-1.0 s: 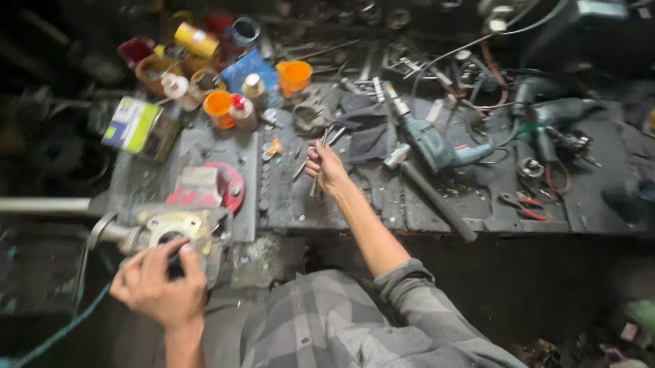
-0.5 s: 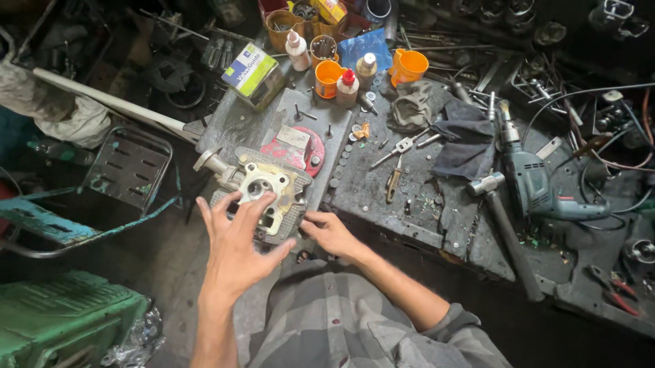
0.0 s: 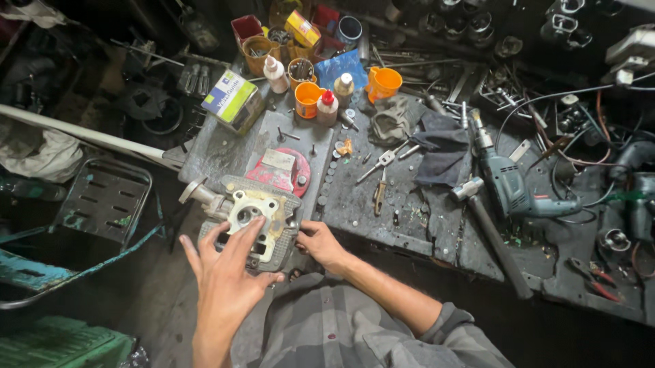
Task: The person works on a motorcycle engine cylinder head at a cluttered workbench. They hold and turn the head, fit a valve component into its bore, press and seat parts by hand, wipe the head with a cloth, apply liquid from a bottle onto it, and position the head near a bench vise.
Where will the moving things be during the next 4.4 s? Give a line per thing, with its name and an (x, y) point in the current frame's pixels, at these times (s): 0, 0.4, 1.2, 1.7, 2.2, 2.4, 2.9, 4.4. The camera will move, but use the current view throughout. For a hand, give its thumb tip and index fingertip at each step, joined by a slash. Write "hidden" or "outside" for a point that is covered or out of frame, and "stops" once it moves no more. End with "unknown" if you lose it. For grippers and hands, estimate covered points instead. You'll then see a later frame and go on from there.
metal motorcycle cylinder head: (251, 223) (256, 221) (261, 225) (264, 228) (263, 234) (264, 233) (262, 228) (330, 236)
left hand: (283, 282)/(260, 218) (284, 281)/(261, 214) (283, 281)/(263, 211) (286, 276)/(264, 221) (284, 278)/(242, 212) (284, 279)/(246, 212) (288, 274)/(245, 224) (201, 187)/(217, 192)
right hand: (293, 234)/(285, 235) (295, 230)/(289, 235) (295, 241)/(284, 238) (302, 243)/(292, 239) (299, 249)/(289, 247) (298, 247)/(288, 247) (305, 237)/(298, 238) (341, 177)/(341, 177)

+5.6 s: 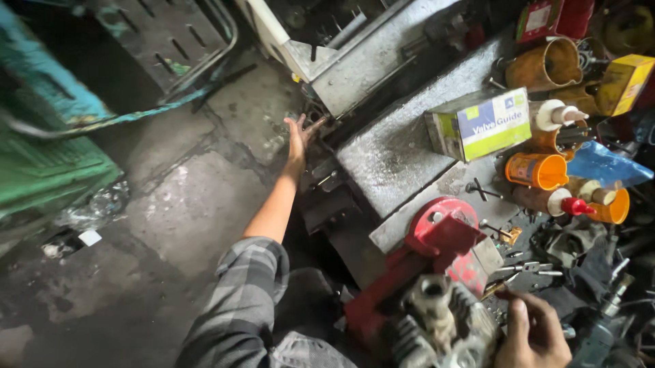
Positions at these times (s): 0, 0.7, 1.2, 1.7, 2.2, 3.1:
metal motorcycle cylinder head: (445, 329) (390, 269) (418, 296) (418, 288) (418, 293) (383, 246)
left hand: (282, 106)/(306, 100) outside/(386, 283) outside outside outside outside
right hand: (516, 302)/(511, 297) (404, 297)/(399, 282) (404, 283)/(397, 269) (398, 277)/(393, 265) (402, 278)/(403, 258) (403, 273)/(403, 262)

